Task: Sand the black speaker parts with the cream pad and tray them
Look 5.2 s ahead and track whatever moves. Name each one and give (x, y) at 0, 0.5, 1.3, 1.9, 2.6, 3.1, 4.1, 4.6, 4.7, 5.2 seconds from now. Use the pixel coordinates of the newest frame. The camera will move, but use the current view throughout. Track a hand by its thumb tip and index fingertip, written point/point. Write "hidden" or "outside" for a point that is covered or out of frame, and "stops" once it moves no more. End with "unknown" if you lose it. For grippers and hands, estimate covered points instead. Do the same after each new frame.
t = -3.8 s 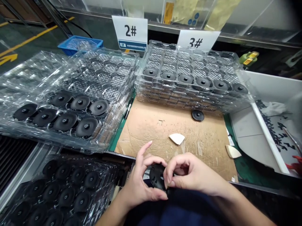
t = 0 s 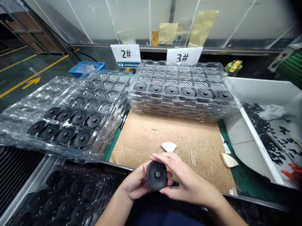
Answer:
black speaker part: (157, 175) (143, 160) (147, 160) (161, 169) (164, 170) (167, 170) (157, 159) (164, 149) (161, 167) (165, 174)
cream wedge-shaped sanding pad: (168, 147) (167, 145) (153, 168) (179, 179) (186, 158) (183, 154) (173, 165) (163, 143) (172, 170) (183, 144)
left hand: (148, 163)/(164, 167) (131, 157)/(140, 149) (149, 161)/(149, 147) (168, 171)/(165, 150) unknown
right hand: (164, 189)/(154, 157) (168, 146)/(166, 141) (154, 166)/(142, 161) (184, 179)/(171, 171) (195, 165)/(178, 165) (185, 158)/(183, 147) (178, 166)/(167, 154) (183, 165)/(170, 151) (188, 172)/(174, 162) (191, 150)/(181, 141)

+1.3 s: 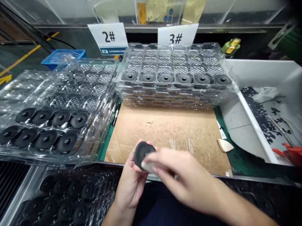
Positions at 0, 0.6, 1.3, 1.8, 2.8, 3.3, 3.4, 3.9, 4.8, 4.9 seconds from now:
black speaker part: (144, 156) (157, 165) (161, 165) (164, 165) (153, 154) (160, 143) (157, 163) (162, 170) (162, 162) (158, 158)
cream wedge-shaped sanding pad: (150, 167) (180, 177) (188, 152) (181, 144) (174, 161) (162, 138) (175, 167) (183, 135) (178, 143) (188, 183)
left hand: (145, 160)/(144, 143) (167, 169)/(162, 144) unknown
right hand: (150, 166)/(137, 162) (185, 177)/(171, 170) (197, 161)/(178, 163) (183, 148)/(180, 137) (177, 162)/(165, 151) (183, 162)/(167, 148) (190, 170)/(173, 160) (190, 141)/(178, 133) (194, 161)/(176, 145) (196, 175)/(184, 163)

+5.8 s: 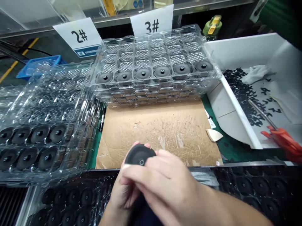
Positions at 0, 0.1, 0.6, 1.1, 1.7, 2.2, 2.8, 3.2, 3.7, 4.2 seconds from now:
black speaker part: (141, 161) (141, 162) (146, 168) (150, 170) (149, 162) (139, 157) (143, 157) (147, 157) (153, 164) (157, 174)
cream wedge-shaped sanding pad: (128, 168) (153, 170) (162, 144) (151, 152) (157, 147) (144, 169) (156, 144) stops
left hand: (135, 167)/(139, 145) (131, 169)/(137, 145) (123, 178)/(142, 149) (140, 171)/(152, 155) (129, 165)/(143, 148) (125, 165)/(131, 145) (134, 174)/(113, 144) (151, 171)/(116, 148) (159, 178)/(134, 138) (165, 199)/(144, 141)
right hand: (147, 182)/(128, 172) (159, 175)/(142, 169) (166, 144)/(158, 136) (155, 165)/(135, 167) (163, 145)/(157, 141) (147, 172)/(133, 167) (162, 147)/(156, 138) (167, 159)/(157, 151) (160, 169)/(154, 158) (163, 186)/(161, 177)

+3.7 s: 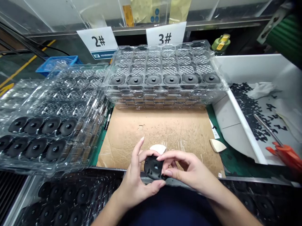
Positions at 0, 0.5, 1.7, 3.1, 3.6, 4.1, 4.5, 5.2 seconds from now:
black speaker part: (155, 168) (158, 179) outside hidden hidden hidden hidden hidden
black speaker part: hidden hidden outside outside outside (186, 135) (156, 136) (131, 150)
left hand: (162, 182)/(141, 140) (168, 203)/(150, 144) unknown
right hand: (164, 172)/(159, 161) (167, 189)/(166, 180) outside unknown

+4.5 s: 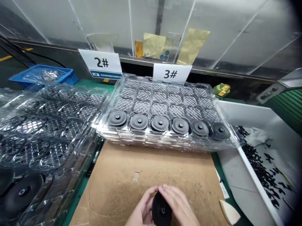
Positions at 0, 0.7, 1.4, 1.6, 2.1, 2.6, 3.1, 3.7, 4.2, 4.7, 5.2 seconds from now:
black speaker part: (162, 210) outside outside outside outside outside outside outside outside outside outside
cream wedge-shaped sanding pad: hidden (156, 212) outside outside outside hidden outside (181, 206) outside outside outside
left hand: outside/(161, 189) outside/(119, 224) outside outside outside unknown
right hand: outside/(160, 192) (164, 222)/(155, 206) unknown

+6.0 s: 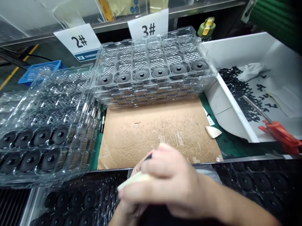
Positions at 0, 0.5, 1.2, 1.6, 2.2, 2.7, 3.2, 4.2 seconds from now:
black speaker part: (148, 164) (142, 159) (142, 157) (149, 164) (143, 161) (141, 167) (137, 164) (131, 163)
cream wedge-shaped sanding pad: (132, 183) (161, 135) (140, 160) (152, 151) (167, 150) (125, 151) (163, 148) (157, 144)
right hand: (151, 178)/(134, 181) (166, 139)/(156, 135) (143, 166)/(131, 157) (167, 162)/(150, 157) (171, 151)/(164, 144) (150, 157)/(134, 150) (168, 145)/(162, 140) (163, 139)/(155, 138)

